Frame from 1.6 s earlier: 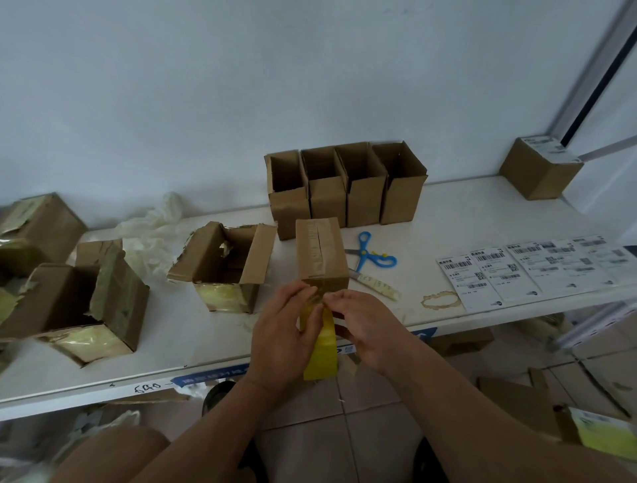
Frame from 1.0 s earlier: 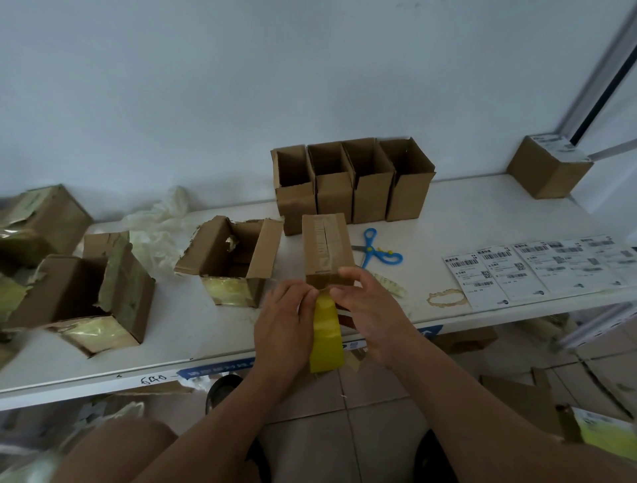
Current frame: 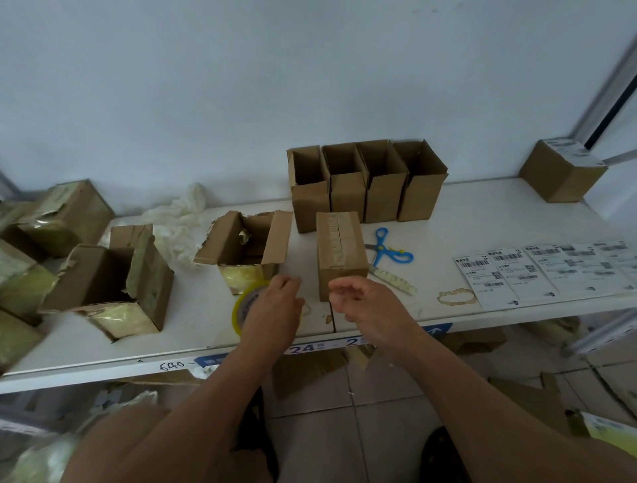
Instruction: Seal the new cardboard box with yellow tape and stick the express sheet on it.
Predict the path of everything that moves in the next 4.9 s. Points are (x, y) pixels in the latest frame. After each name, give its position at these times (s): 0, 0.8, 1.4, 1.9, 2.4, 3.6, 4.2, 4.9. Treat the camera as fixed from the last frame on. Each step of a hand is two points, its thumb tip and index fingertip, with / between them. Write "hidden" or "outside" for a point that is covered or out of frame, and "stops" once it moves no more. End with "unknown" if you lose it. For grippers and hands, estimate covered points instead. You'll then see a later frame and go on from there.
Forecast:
new sealed cardboard box: (341, 251) (341, 251) (341, 251) (341, 251) (341, 251) (340, 255) (358, 273) (359, 273)
white express sheet: (486, 282) (486, 282) (484, 267) (483, 264) (491, 270) (406, 213) (357, 231) (357, 239)
left hand: (302, 293)/(300, 271) (426, 256)/(422, 254) (446, 265)/(434, 272) (444, 257)/(437, 255) (442, 255)/(434, 252) (322, 240)/(304, 233) (333, 250)/(336, 244) (334, 252)/(337, 245)
right hand: (331, 294)/(325, 282) (466, 271)/(460, 275) (472, 279)/(502, 282) (471, 280)/(498, 277) (503, 281)/(506, 287) (417, 223)/(416, 226) (375, 234)/(374, 229) (372, 238)/(371, 232)

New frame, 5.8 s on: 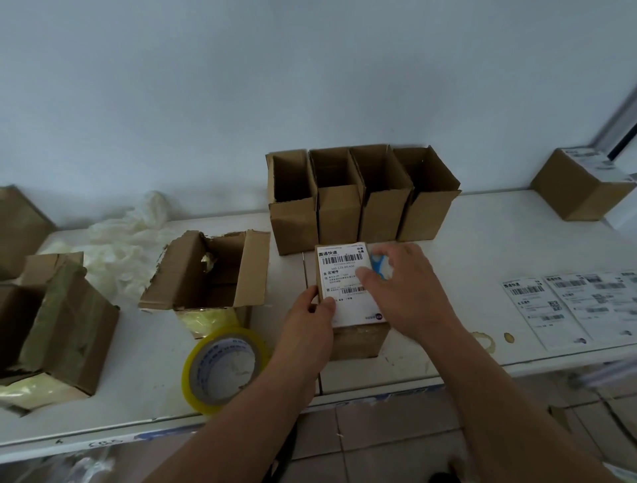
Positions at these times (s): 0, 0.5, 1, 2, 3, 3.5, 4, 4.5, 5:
new sealed cardboard box: (351, 314) (356, 315) (354, 312) (354, 314) (366, 316) (364, 310) (360, 303) (413, 272) (534, 203)
white express sheet: (348, 284) (348, 294) (344, 285) (351, 282) (365, 295) (357, 280) (363, 279) (450, 249) (614, 162)
left hand: (328, 294)/(324, 280) (328, 292)/(325, 277) (333, 300)/(323, 283) (379, 341)/(339, 282) (361, 304)/(346, 288) (353, 303)/(351, 298) (354, 301)/(349, 297) (427, 313)/(400, 270) (569, 220)/(540, 197)
right hand: (358, 265)/(369, 247) (322, 256)/(327, 238) (324, 242)/(345, 223) (329, 272)/(373, 232) (324, 247)/(331, 237) (361, 256)/(378, 240) (366, 298)/(370, 287) (453, 278)/(443, 280) (617, 186)/(588, 204)

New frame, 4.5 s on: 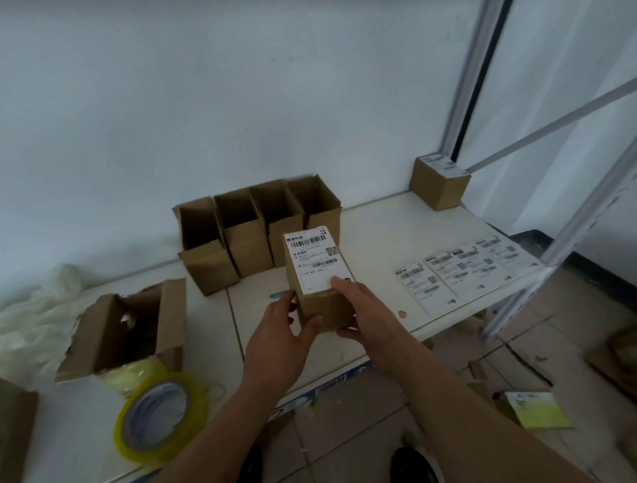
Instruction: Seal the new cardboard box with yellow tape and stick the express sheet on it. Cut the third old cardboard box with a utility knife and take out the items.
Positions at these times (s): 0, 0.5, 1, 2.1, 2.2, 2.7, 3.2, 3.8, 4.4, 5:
new sealed cardboard box: (320, 281) (412, 198) (422, 191) (419, 186) stops
white express sheet: (317, 259) (415, 176) (424, 178) (422, 173) stops
left hand: (320, 311)/(297, 283) (413, 216)/(394, 202) (424, 208)/(413, 202) (424, 205)/(411, 201) (418, 209)/(406, 205) (321, 266)/(313, 270) outside/(2, 402) outside outside outside
right hand: (331, 279)/(332, 282) (431, 187)/(423, 201) (436, 184)/(442, 193) (439, 184)/(440, 197) (433, 199)/(433, 211) (345, 249)/(347, 248) (77, 355)/(92, 341) outside outside outside

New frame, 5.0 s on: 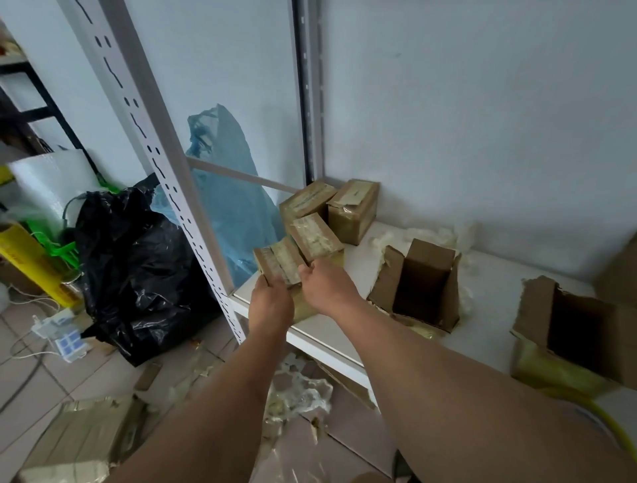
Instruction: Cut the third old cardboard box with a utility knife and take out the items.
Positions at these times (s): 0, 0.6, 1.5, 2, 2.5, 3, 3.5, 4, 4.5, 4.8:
old taped cardboard box: (284, 271) (337, 262) outside outside outside outside outside outside outside outside
left hand: (273, 273)/(280, 281) (308, 252)/(323, 249) outside outside outside outside outside outside outside outside
right hand: (305, 264)/(311, 275) (372, 251)/(365, 256) outside outside outside outside outside outside outside outside

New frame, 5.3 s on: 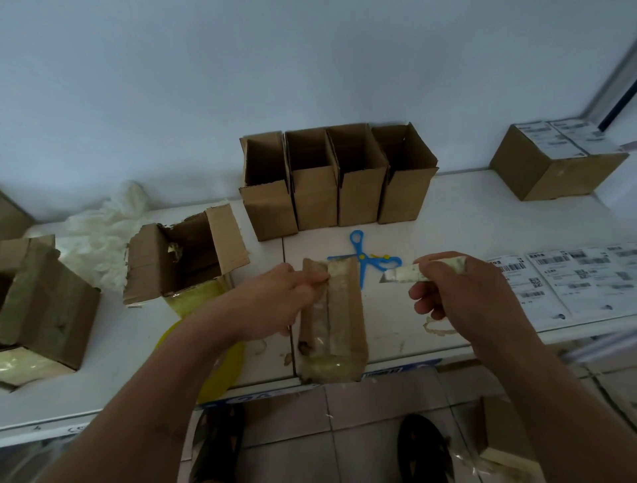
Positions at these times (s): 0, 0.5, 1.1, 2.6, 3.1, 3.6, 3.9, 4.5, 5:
old taped cardboard box: (331, 318) (357, 317) (343, 302) (335, 302) (325, 305) (331, 304) (336, 302) stops
cream-handled utility knife: (422, 270) (446, 262) (431, 267) (398, 267) (314, 286) (344, 287) (389, 286) (445, 269) (419, 289)
left hand: (318, 280)/(333, 270) (345, 334)/(327, 303) (339, 320)/(323, 254) (315, 319)/(296, 246) (306, 314)/(295, 252) (306, 314)/(294, 256) (306, 312)/(295, 257) (313, 309)/(299, 251) (320, 283)/(310, 254)
right hand: (425, 262)/(409, 265) (444, 247)/(433, 257) (430, 255)/(417, 259) (394, 265)/(381, 264) (310, 291)/(297, 287) (343, 290)/(331, 293) (390, 285)/(379, 293) (451, 268)/(433, 274) (422, 280)/(422, 289)

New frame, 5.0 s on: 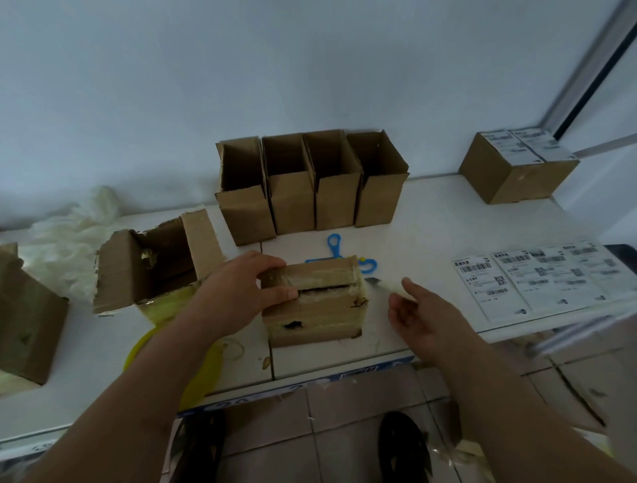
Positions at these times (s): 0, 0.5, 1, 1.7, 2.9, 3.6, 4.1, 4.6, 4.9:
old taped cardboard box: (314, 301) (314, 295) (293, 286) (300, 287) (278, 282) (274, 263) (287, 254) (247, 263) (248, 260)
left hand: (297, 286)/(287, 257) (306, 284)/(277, 274) (254, 263)/(267, 273) (279, 283)/(267, 266) (258, 286)/(241, 261) (247, 264)/(243, 257) (264, 262)/(265, 246) (221, 261)/(220, 263) (226, 248)/(211, 241)
right hand: (395, 281)/(395, 289) (349, 265)/(376, 254) (322, 262)/(336, 248) (346, 266)/(338, 281) (290, 227)/(296, 230) (305, 202)/(299, 218) (316, 201)/(312, 206) (271, 212)/(278, 209) (294, 207)/(301, 202)

